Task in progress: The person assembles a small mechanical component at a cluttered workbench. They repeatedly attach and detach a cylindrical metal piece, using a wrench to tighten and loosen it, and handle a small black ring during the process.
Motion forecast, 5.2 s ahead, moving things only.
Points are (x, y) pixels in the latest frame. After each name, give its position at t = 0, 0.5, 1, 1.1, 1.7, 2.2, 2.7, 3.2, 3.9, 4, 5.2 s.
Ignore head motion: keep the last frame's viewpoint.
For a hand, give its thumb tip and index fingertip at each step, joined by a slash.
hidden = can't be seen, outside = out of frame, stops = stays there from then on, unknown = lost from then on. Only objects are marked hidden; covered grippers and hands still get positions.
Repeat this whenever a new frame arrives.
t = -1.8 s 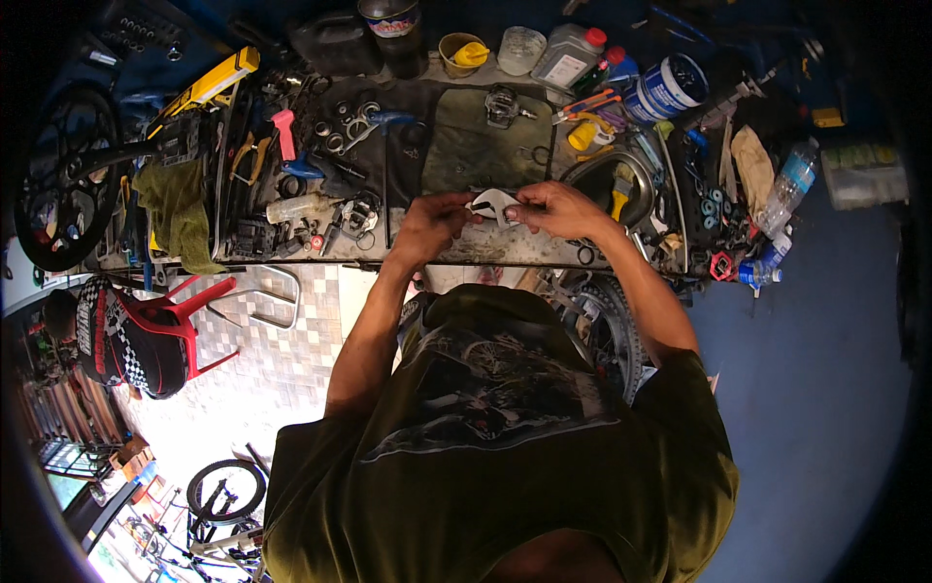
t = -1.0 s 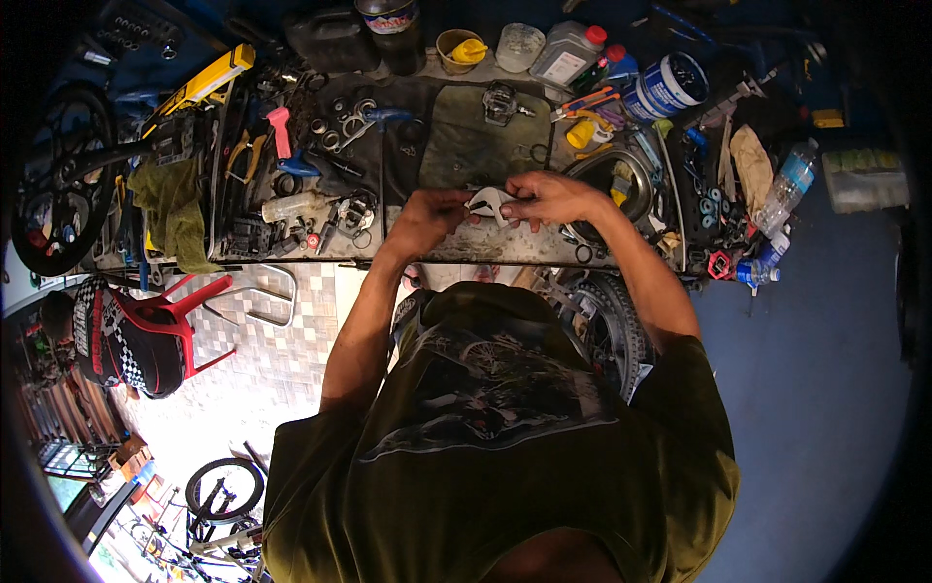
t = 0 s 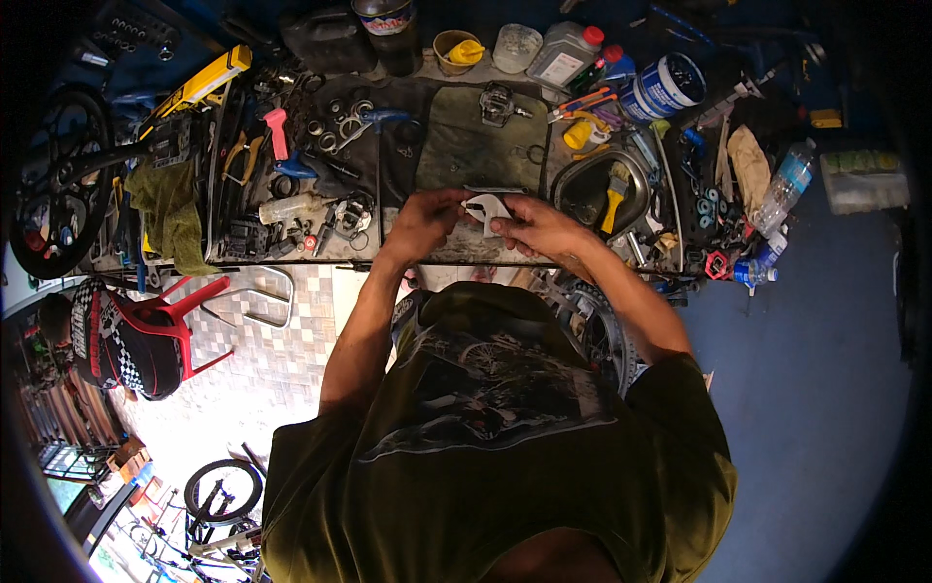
adjustable wrench with orange-brown handle: (530, 233) (528, 236) (525, 237) (525, 237) (516, 241) (537, 209) (516, 141) (511, 147) stops
cylindrical metal pedal spindle: (469, 207) (469, 209) (470, 209) (471, 207) (458, 201) (465, 190) (474, 182) (431, 175) (462, 181) (464, 179) (472, 182)
small flat open-end wrench: hidden hidden hidden hidden hidden hidden hidden hidden (417, 149) (422, 151) (405, 166)
left hand: (455, 214)/(470, 197) (457, 218)/(458, 188) (458, 214)/(457, 193) (460, 214)/(456, 195) (454, 217)/(451, 192) (480, 195)/(468, 176) (482, 188)/(470, 177) (435, 190)/(432, 179) (428, 158)/(462, 129) (432, 161)/(467, 134) (442, 169)/(446, 155)
right hand: (493, 224)/(487, 217) (489, 223)/(490, 223) (488, 223)/(493, 226) (489, 223)/(494, 225) (484, 215)/(489, 227) (507, 176)/(511, 189) (491, 138)/(473, 112) (474, 152)/(467, 144) (489, 197)/(470, 224) (492, 195)/(471, 225) (498, 206)/(510, 205)

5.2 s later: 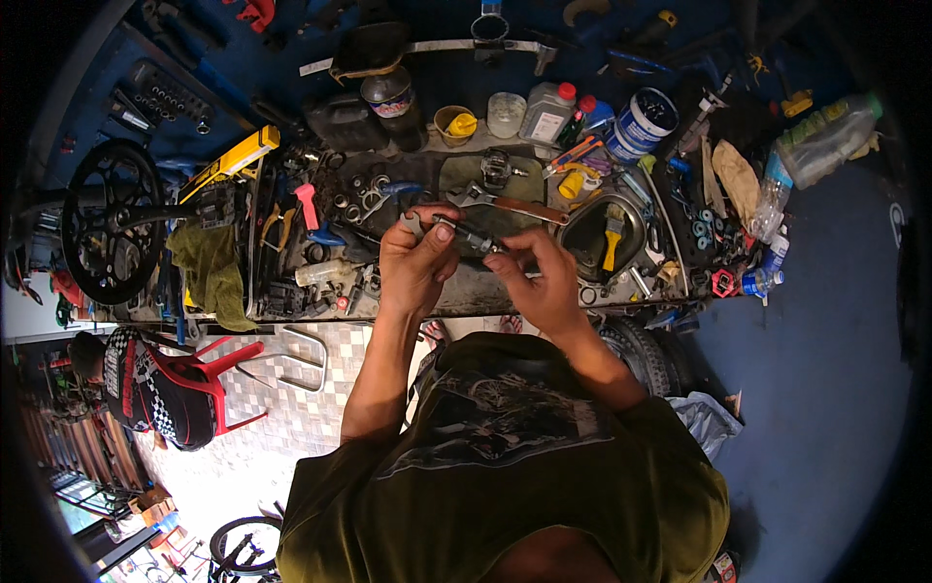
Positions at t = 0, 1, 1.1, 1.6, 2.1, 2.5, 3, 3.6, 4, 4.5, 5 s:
cylindrical metal pedal spindle: (472, 236) (497, 276) (499, 275) (498, 267) (496, 282) (529, 236) (507, 277) (494, 280) (491, 273) (487, 276) (497, 267)
small flat open-end wrench: (417, 227) (463, 281) (466, 283) (467, 262) (468, 245) (469, 234) stops
left hand: (446, 227)/(449, 216) (478, 288)/(479, 271) (479, 290)/(481, 271) (478, 267)/(473, 269) (470, 279)/(476, 264) (470, 238)/(473, 216) (495, 283)/(484, 272) (476, 280)/(465, 290) (476, 275)/(467, 276) (470, 269)/(466, 283) (471, 271)/(467, 275)
right hand: (495, 253)/(507, 252) (530, 253)/(522, 295) (527, 249)/(522, 289) (525, 273)/(521, 254) (522, 268)/(518, 268) (550, 232)/(546, 233) (534, 262)/(525, 274) (508, 288)/(512, 278) (508, 267)/(511, 282) (504, 284)/(511, 265) (509, 272)/(518, 259)

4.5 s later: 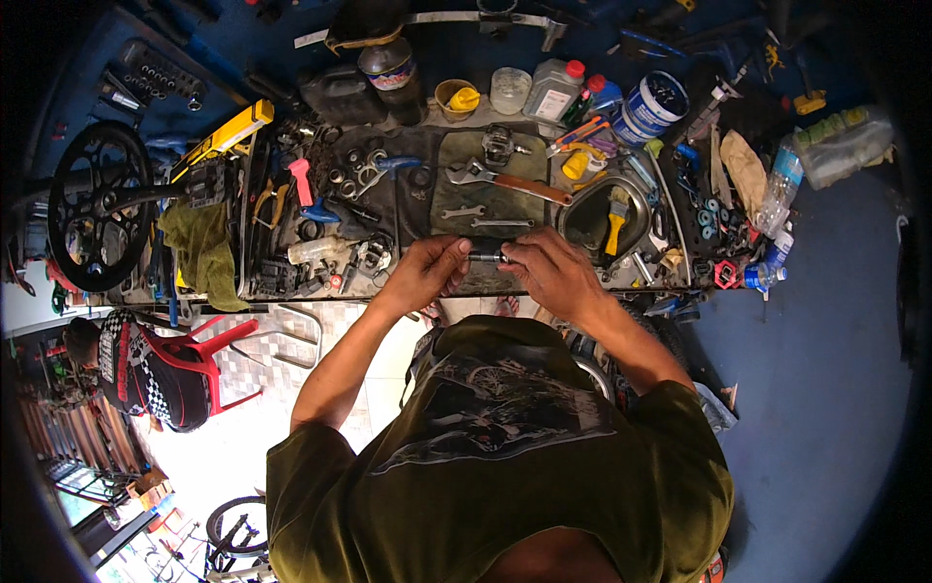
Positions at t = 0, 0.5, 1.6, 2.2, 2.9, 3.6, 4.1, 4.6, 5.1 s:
cylindrical metal pedal spindle: (486, 257) (498, 248) (494, 241) (492, 243) (501, 259) (497, 253) (494, 245) (494, 234) (506, 233)
left hand: (469, 249)/(465, 263) (470, 252)/(465, 255) (485, 242)/(484, 227) (481, 243)/(492, 230) (499, 261)/(510, 248) (496, 259)/(498, 240) (492, 246)/(498, 231) (487, 231)/(494, 218) (503, 237)/(502, 221)
right hand: (504, 266)/(513, 246) (510, 253)/(519, 240) (523, 248)/(513, 282) (516, 254)/(489, 255) (526, 255)/(496, 264) (519, 267)/(492, 242) (518, 249)/(491, 260) (516, 257)/(484, 273) (495, 260)/(491, 235)

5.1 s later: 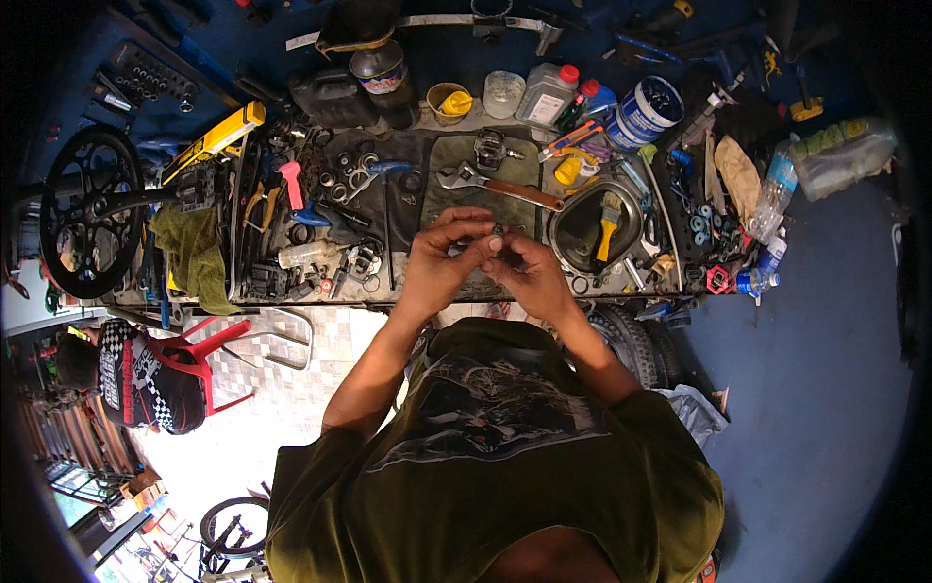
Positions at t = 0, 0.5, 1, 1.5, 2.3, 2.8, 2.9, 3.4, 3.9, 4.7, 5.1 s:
cylindrical metal pedal spindle: (497, 240) (533, 214) (526, 185) (482, 194) (464, 188) (404, 202) (413, 223) (425, 241) (450, 238) (455, 245) (460, 281)
small flat open-end wrench: (456, 223) (456, 223) (456, 223) (456, 223) (456, 223) (456, 223) (433, 227) (443, 196) (450, 223) (468, 259) (469, 274)
long hex key with blue handle: (387, 223) (385, 225) (391, 219) (440, 282) (436, 275) (389, 311) (400, 329) (407, 347) (415, 345) (403, 351) hidden
left hand: (494, 245)/(493, 229) (384, 178)/(364, 163) (387, 166)/(376, 143) (441, 230)/(433, 199) (447, 202)/(444, 183) (390, 221)/(418, 208) (398, 241)/(427, 233) (426, 265)/(446, 242) (446, 253)/(459, 254) (452, 262)/(454, 256) (462, 294)/(462, 275)
right hand: (485, 268)/(482, 241) (524, 224)/(533, 204) (511, 196)/(521, 175) (476, 206)/(481, 186) (461, 204)/(452, 182) (455, 218)/(455, 209) (455, 218)/(455, 207) (475, 194)/(473, 186) (499, 200)/(495, 195) (481, 254)/(486, 235) (470, 288)/(496, 272)

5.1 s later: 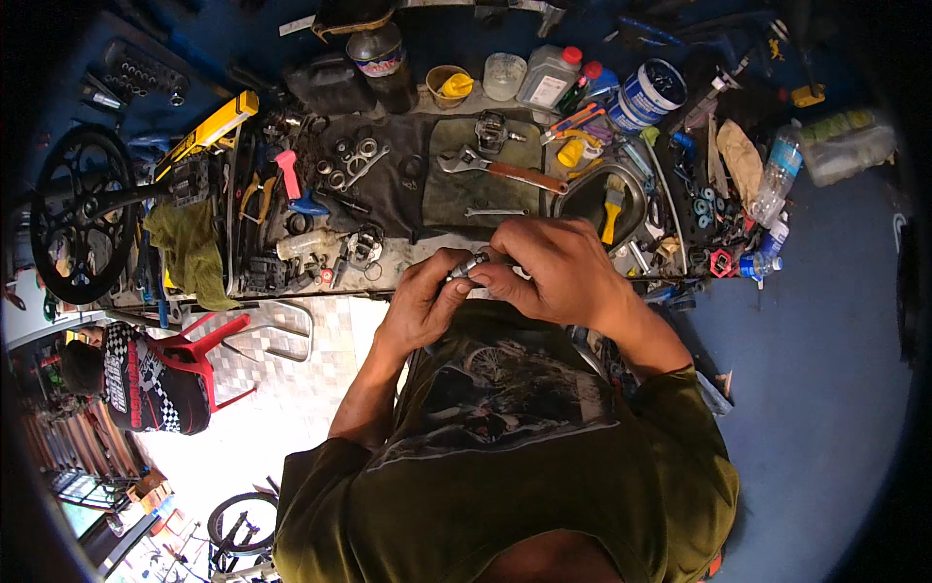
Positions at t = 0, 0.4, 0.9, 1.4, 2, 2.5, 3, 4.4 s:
cylindrical metal pedal spindle: (466, 267) (469, 278) (470, 273) (469, 271) (470, 272) (454, 243) (448, 232) (454, 238)
small flat open-end wrench: (495, 258) (500, 265) (506, 261) (506, 258) (507, 261) (494, 217) (487, 193) (486, 231)
long hex key with blue handle: hidden hidden hidden hidden hidden (407, 347) (395, 337) (385, 343)
left hand: (469, 280)/(468, 261) (481, 291)/(480, 270) (481, 285)/(480, 267) (483, 282)/(479, 264) (483, 284)/(482, 266) (456, 258)/(454, 248) (443, 250)/(437, 239) (454, 255)/(434, 242)
right hand: (479, 273)/(506, 256) (478, 275)/(521, 264) (483, 267)/(533, 262) (483, 269)/(533, 257) (488, 268)/(535, 257) (506, 227)/(527, 215) (484, 195)/(486, 184) (481, 246)/(494, 224)

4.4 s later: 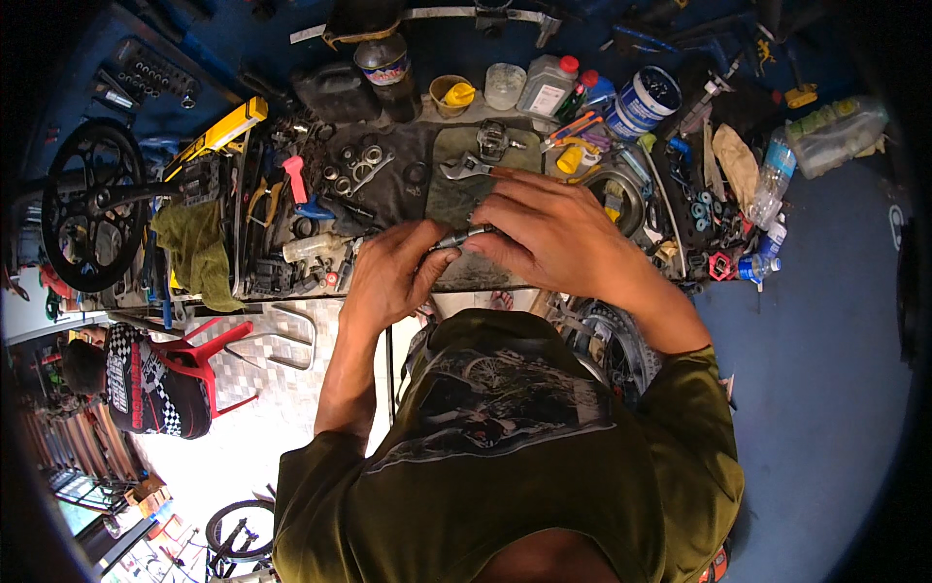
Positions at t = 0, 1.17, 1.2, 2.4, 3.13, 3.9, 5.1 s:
cylindrical metal pedal spindle: (457, 238) (435, 229) (428, 230) (441, 214) (448, 237) (464, 254) (439, 226)
small flat open-end wrench: (488, 229) hidden hidden (471, 201) (479, 223) (490, 242) hidden
long hex key with blue handle: (389, 338) (402, 330) (400, 330) (397, 327) (402, 336) (411, 343) (406, 331)
left hand: (457, 254)/(437, 241) (431, 244)/(428, 242) (423, 243)/(425, 242) (436, 230)/(431, 234) (448, 251)/(446, 241) (465, 269)/(464, 254) (442, 247)/(444, 249)
right hand: (483, 242)/(495, 222) (494, 197)/(493, 189) (495, 197)/(494, 188) (482, 209)/(484, 198) (472, 248)/(484, 226) (493, 270)/(513, 241) (502, 189)/(509, 174)

